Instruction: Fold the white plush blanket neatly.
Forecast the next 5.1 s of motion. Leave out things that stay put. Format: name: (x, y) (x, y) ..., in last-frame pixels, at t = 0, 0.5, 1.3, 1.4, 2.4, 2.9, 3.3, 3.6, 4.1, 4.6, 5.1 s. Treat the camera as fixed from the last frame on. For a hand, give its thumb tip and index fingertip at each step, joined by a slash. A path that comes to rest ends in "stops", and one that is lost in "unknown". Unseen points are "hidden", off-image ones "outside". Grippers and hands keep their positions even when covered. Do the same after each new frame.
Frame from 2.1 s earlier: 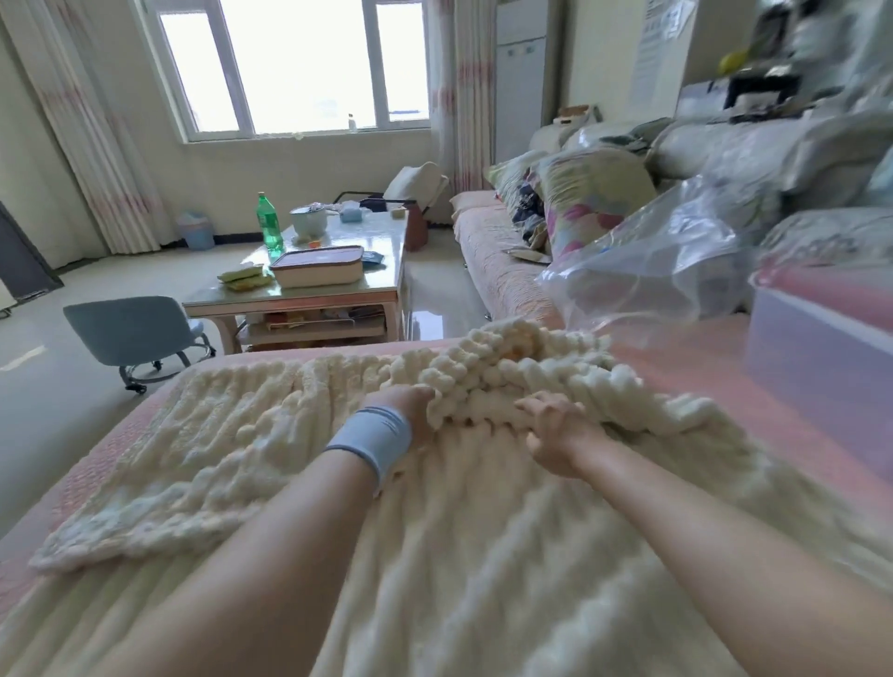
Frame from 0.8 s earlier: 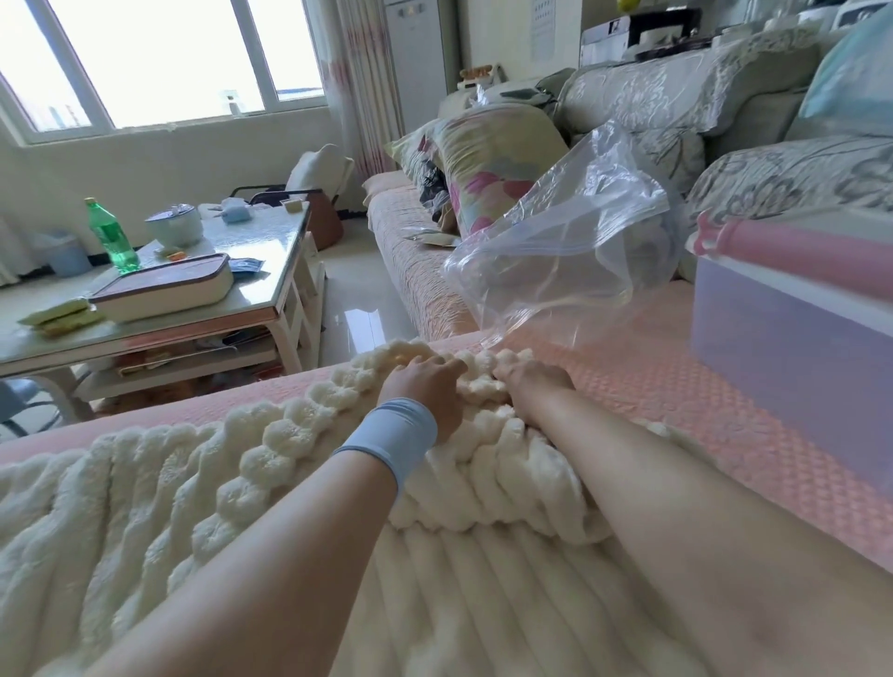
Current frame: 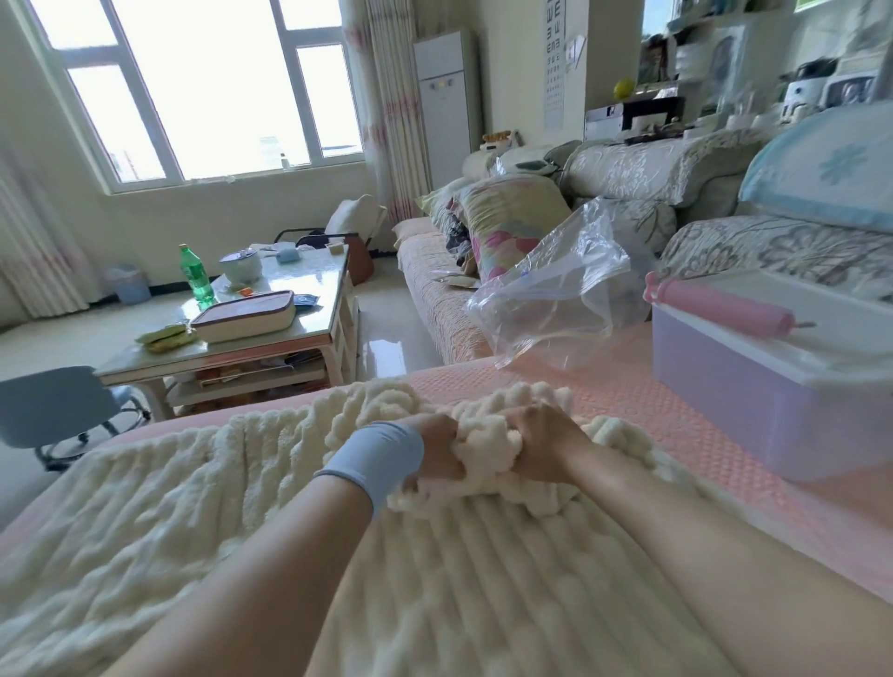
white plush blanket: (398, 544) (404, 579) (447, 487) (448, 466) (429, 465) (427, 470) (379, 505) (349, 556) (305, 602) (309, 619) (309, 641)
left hand: (455, 469)/(446, 461) (457, 448)/(493, 444) (486, 334)/(496, 320) (493, 307)/(504, 292) (516, 448)/(529, 416) (505, 410)/(517, 390) (481, 459)/(480, 436) (388, 523)/(376, 486) (155, 602)/(189, 552) (112, 661)/(144, 599) (442, 560)/(467, 523)
right hand: (497, 450)/(501, 443) (543, 444)/(533, 431) unknown

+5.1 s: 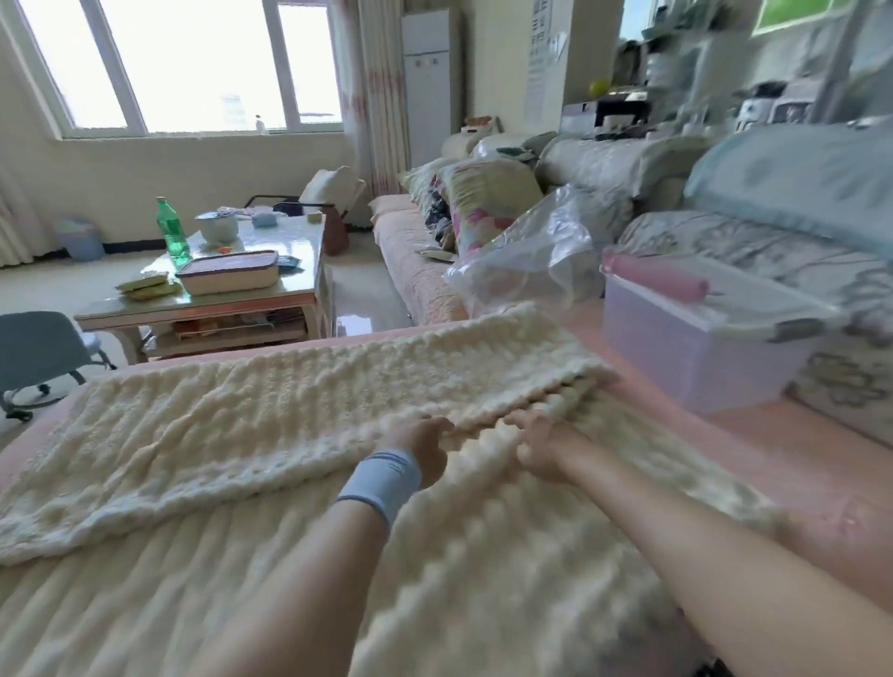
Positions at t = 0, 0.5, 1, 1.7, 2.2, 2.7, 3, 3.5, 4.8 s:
white plush blanket: (328, 503) (404, 497) (423, 516) (396, 540) (360, 472) (381, 377) (388, 388) (366, 402) (416, 466)
left hand: (435, 445)/(454, 423) (680, 611)/(638, 523) (706, 597)/(717, 598) (681, 616)/(635, 519) (478, 416)/(474, 406) (465, 313)/(460, 280) (468, 373)/(461, 336) (487, 441)/(485, 391) (538, 448)/(526, 415)
right hand: (520, 450)/(506, 423) (666, 488)/(695, 466) (811, 547)/(806, 529) (710, 504)/(688, 489) (651, 393)/(636, 382) (559, 309)/(559, 283) (516, 361)/(512, 330) (527, 423)/(512, 386) (608, 435)/(587, 392)

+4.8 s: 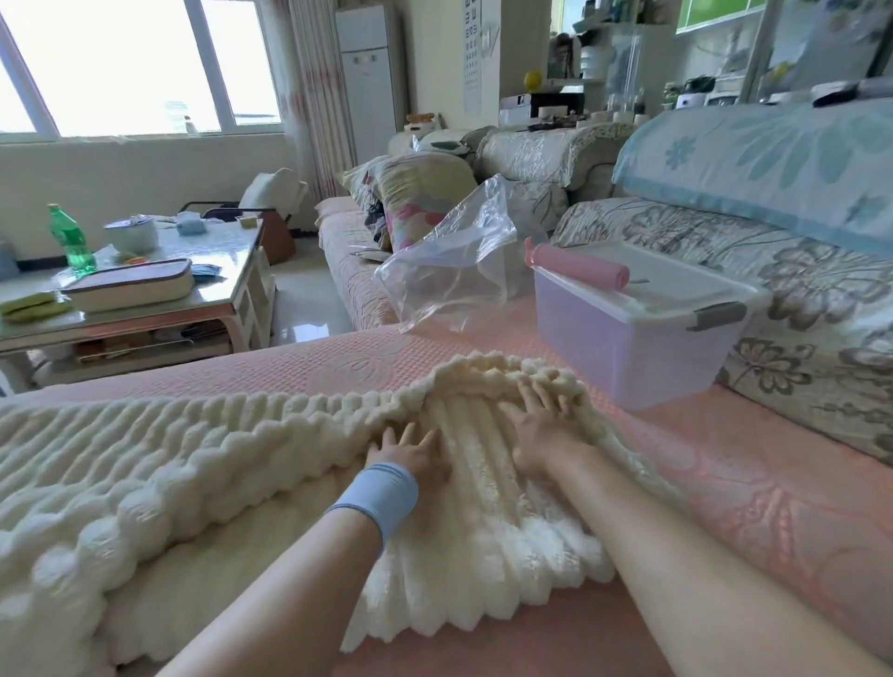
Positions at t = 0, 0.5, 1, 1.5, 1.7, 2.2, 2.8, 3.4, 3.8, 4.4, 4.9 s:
white plush blanket: (300, 503) (355, 485) (290, 520) (199, 534) (186, 541) (127, 545) (137, 491) (123, 504) (111, 524) (113, 581) (154, 540)
left hand: (446, 468)/(436, 429) (441, 407)/(433, 382) (316, 453)/(309, 401) (76, 622)/(64, 502) outside/(11, 512) (1, 563)/outside outside outside outside outside outside
right hand: (523, 445)/(502, 398) (509, 412)/(512, 379) (339, 441)/(332, 403) (161, 517)/(153, 493) (140, 508)/(148, 448) (2, 480)/(44, 463) (83, 476)/(73, 406) outside outside outside (73, 468)/(95, 458)

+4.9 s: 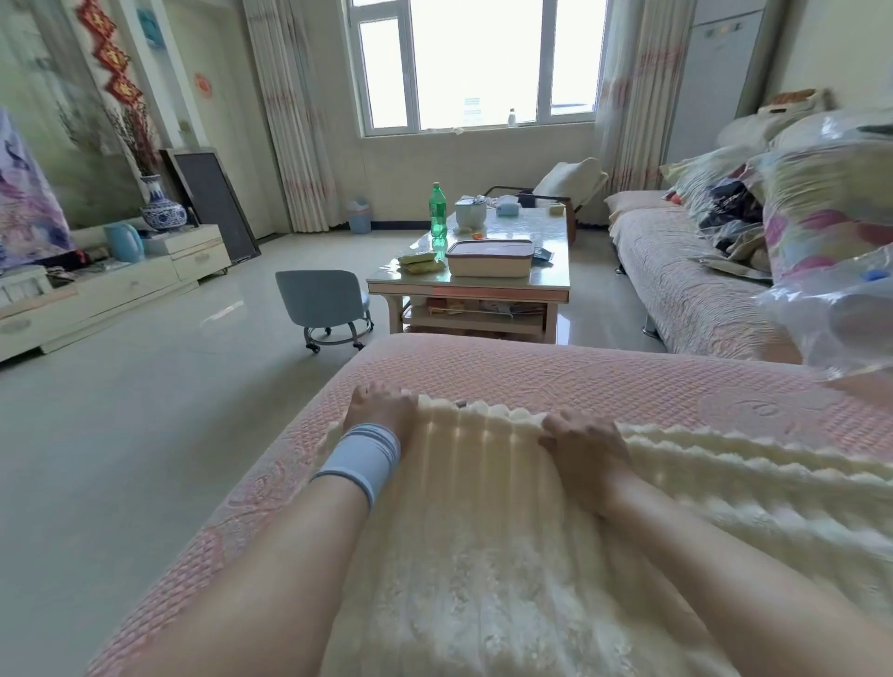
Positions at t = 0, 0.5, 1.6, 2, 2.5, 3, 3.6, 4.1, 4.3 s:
white plush blanket: (614, 544) (604, 506) (661, 585) (639, 614) (646, 626) (749, 635) (880, 655) outside outside
left hand: (398, 409)/(408, 402) (432, 368)/(440, 362) (385, 647)/(441, 522) (307, 625)/(344, 553) (618, 522)/(623, 478) (735, 522)/(708, 524) outside outside outside
right hand: (540, 434)/(548, 429) (570, 406)/(586, 409) outside/(477, 544) outside/(398, 589) (721, 528)/(715, 490) (853, 551)/(832, 507) outside outside outside

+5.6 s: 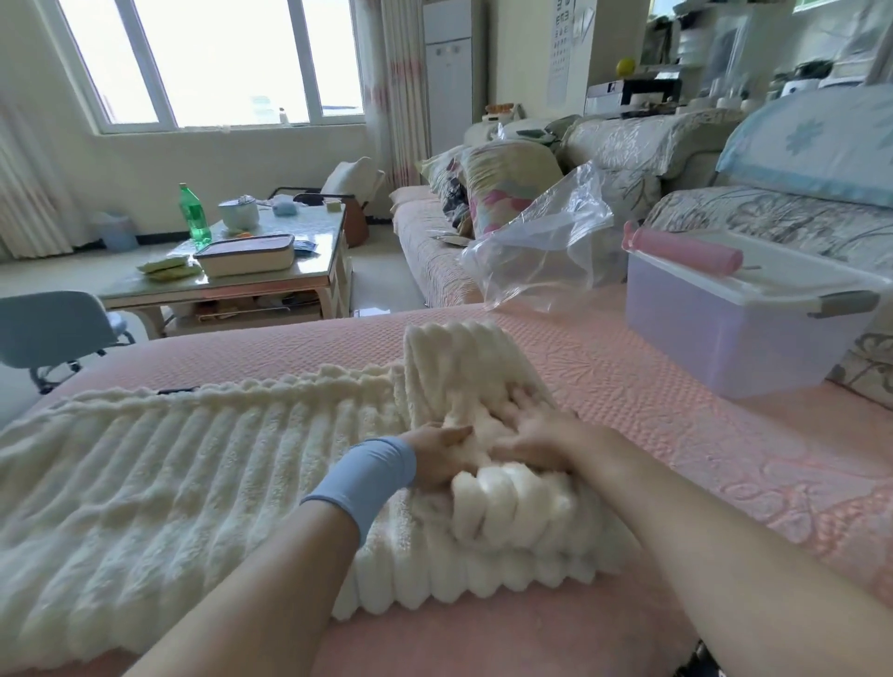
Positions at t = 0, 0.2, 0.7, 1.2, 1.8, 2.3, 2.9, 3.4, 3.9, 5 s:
white plush blanket: (335, 482) (342, 486) (367, 477) (341, 488) (325, 495) (325, 494) (202, 512) (142, 514) (164, 511) (296, 484)
left hand: (477, 461)/(466, 431) (448, 381)/(445, 384) (463, 388)/(442, 363) (439, 397)/(452, 388) (452, 443)/(464, 421) (487, 487)/(461, 462) (297, 415)/(314, 404) (259, 453)/(249, 468) (301, 453)/(277, 409) (378, 379)/(382, 344)
right hand: (487, 445)/(484, 391) (484, 414)/(486, 390) (463, 395)/(476, 361) (463, 421)/(470, 390) (447, 510)/(477, 444) (543, 451)/(580, 442) (371, 401)/(347, 398) (274, 471)/(273, 438) (314, 445)/(355, 397) (392, 378)/(400, 374)

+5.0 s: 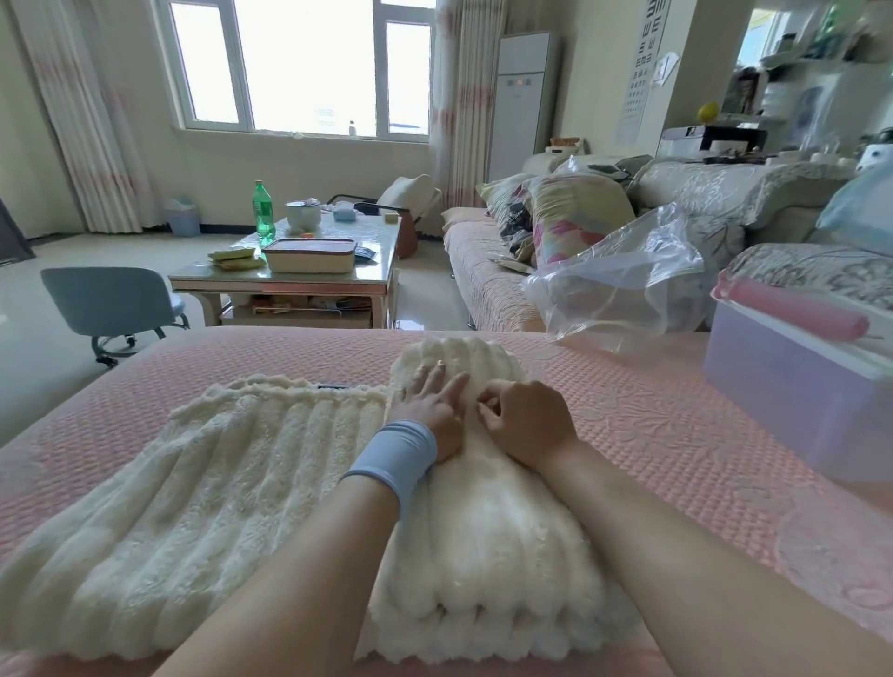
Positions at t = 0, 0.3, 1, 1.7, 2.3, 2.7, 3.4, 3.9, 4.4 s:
white plush blanket: (363, 503) (377, 502) (358, 507) (360, 517) (349, 511) (259, 524) (192, 496) (206, 495) (435, 491)
left hand: (459, 402)/(464, 365) (450, 406)/(437, 373) (421, 460)/(423, 442) (432, 514)/(426, 469) (437, 521)/(429, 476) (223, 375)/(242, 352) (191, 452)/(189, 412) (204, 473)/(201, 424) (447, 449)/(429, 411)
right hand: (476, 403)/(482, 400) (455, 415)/(464, 376) (459, 484)/(468, 436) (481, 537)/(492, 455) (476, 497)/(496, 432) (232, 467)/(252, 380) (156, 486)/(202, 427) (242, 580)/(248, 486) (521, 497)/(488, 459)

